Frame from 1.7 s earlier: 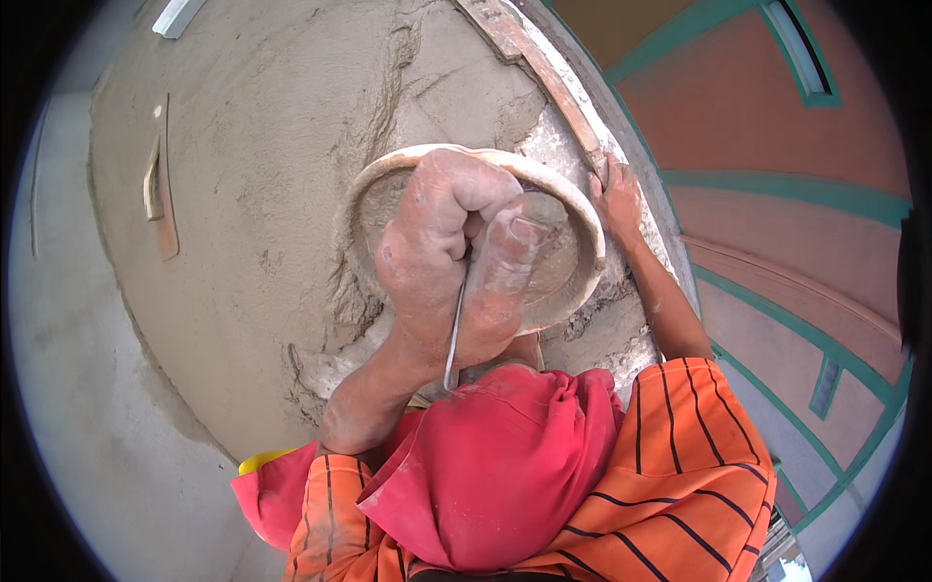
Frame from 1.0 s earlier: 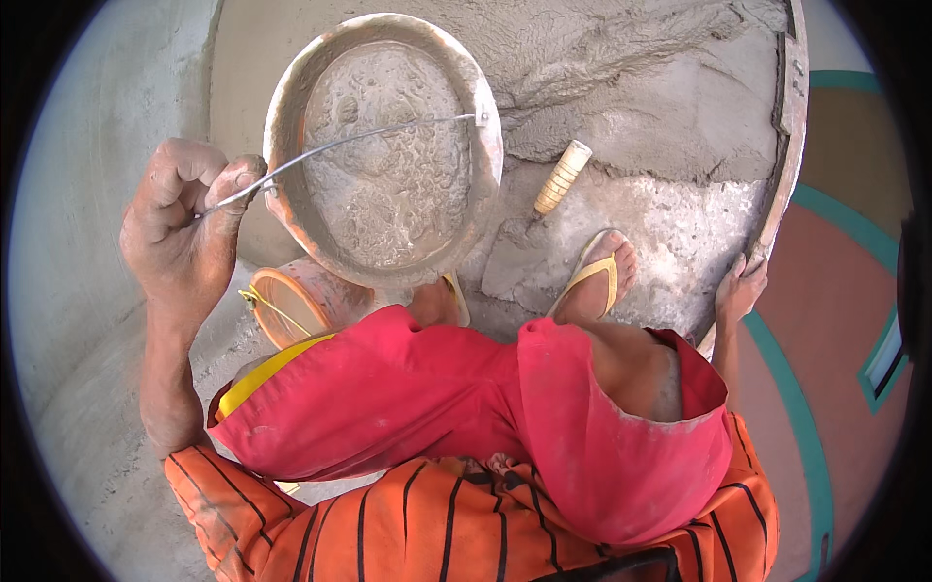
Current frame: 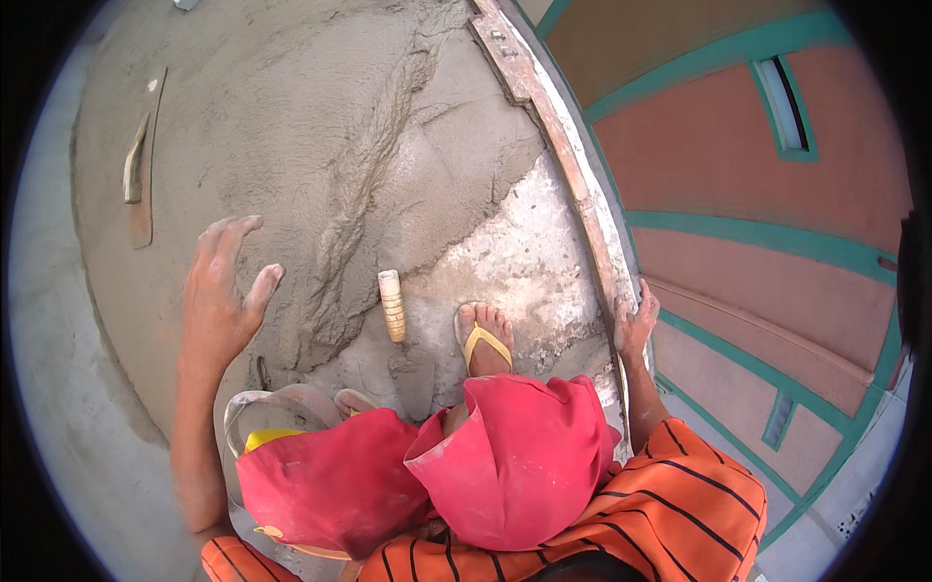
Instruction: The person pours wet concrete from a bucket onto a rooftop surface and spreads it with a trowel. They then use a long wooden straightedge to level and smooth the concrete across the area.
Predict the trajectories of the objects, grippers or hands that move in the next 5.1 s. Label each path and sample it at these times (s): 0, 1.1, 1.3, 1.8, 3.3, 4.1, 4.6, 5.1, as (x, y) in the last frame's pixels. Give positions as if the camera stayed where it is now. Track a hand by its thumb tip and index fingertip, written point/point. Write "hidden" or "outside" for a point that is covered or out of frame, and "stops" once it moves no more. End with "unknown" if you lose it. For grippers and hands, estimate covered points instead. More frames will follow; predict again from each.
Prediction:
long wooden straightedge: (550, 125) (563, 156) (565, 166) (574, 185) (567, 160) (553, 177) (548, 193) (517, 237)
left hand: (265, 278)/(249, 234) (559, 175)/(568, 139) (551, 165)/(563, 130) (541, 178)/(556, 145) (558, 173)/(567, 137) (549, 193)/(556, 158) (547, 212)/(550, 174) (535, 267)/(530, 227)
right hand: (617, 298)/(641, 278) (611, 332)/(626, 309) (623, 341)/(643, 320) (623, 497)/(644, 487) (632, 378)/(647, 359) (630, 390)/(644, 372) (636, 390)/(648, 373) (657, 388)/(666, 368)

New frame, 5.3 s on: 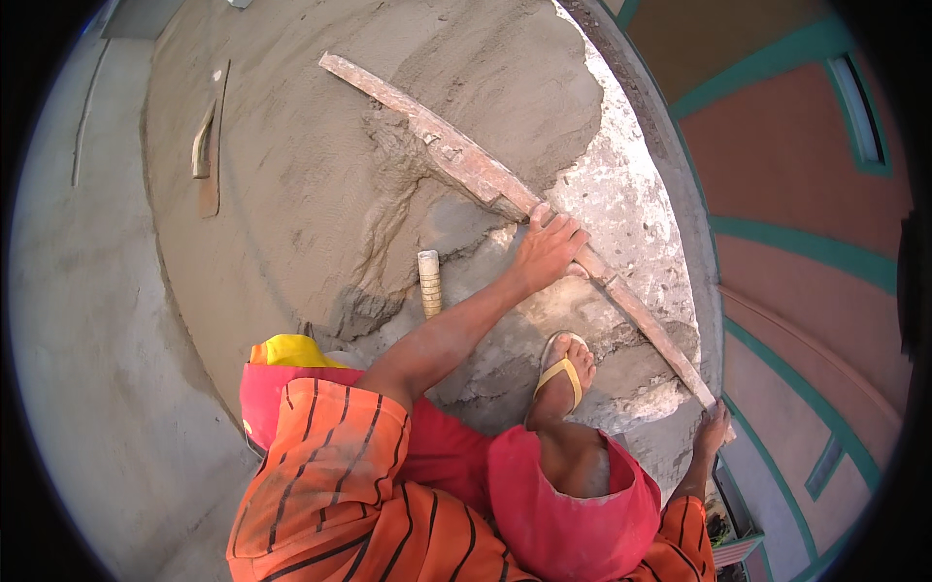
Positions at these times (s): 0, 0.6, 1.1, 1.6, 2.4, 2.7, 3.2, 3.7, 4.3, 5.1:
long wooden straightedge: (561, 233) (565, 239) (612, 135) (617, 121) (560, 129) (535, 147) (503, 197) (492, 216) (490, 233) (570, 142)
left hand: (581, 275)/(582, 236) (574, 267)/(587, 234) (615, 162)/(631, 135) (614, 139)/(625, 108) (571, 157)/(568, 113) (552, 182)/(544, 135) (522, 223)/(509, 185) (505, 243)/(498, 204) (489, 235)/(493, 220) (570, 164)/(578, 134)
right hand: (707, 416)/(721, 399) (693, 429)/(711, 416) (673, 404)/(691, 388) (680, 380)/(698, 360) (694, 367)/(704, 340) (694, 362)/(705, 341) (701, 361)/(709, 337) (691, 371)/(706, 357) (683, 380)/(699, 368) (663, 405)/(677, 396)

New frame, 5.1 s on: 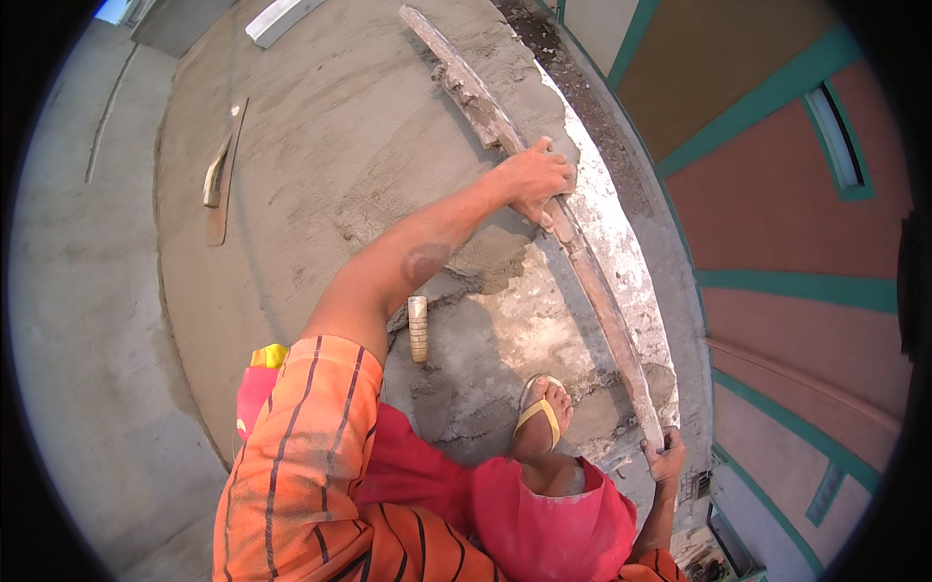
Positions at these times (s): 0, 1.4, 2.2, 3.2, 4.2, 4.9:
long wooden straightedge: (550, 201) (587, 172) (541, 173) (502, 200) (456, 301) (477, 320)
left hand: (549, 220)/(557, 193) (578, 174)/(582, 138) (541, 190)/(541, 155) (511, 226)/(504, 185) (470, 316)/(449, 284) (465, 326)/(473, 313)
right hand: (642, 445)/(656, 436) (650, 376)/(669, 352) (653, 376)/(666, 350) (655, 377)/(662, 353) (660, 376)/(660, 358) (660, 385)/(670, 370)

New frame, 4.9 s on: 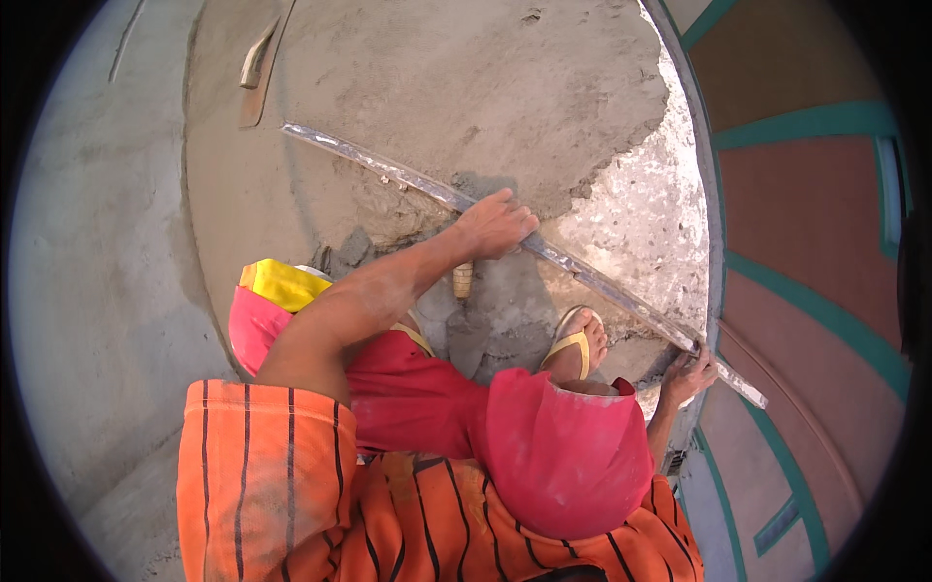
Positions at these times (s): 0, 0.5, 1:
long wooden straightedge: (524, 237) (535, 233) (633, 138)
left hand: (513, 239)/(524, 227) (518, 229)/(534, 220) (622, 125)/(640, 123)
right hand: (688, 354)/(702, 342) (694, 356)/(714, 348) (644, 363)/(671, 351)

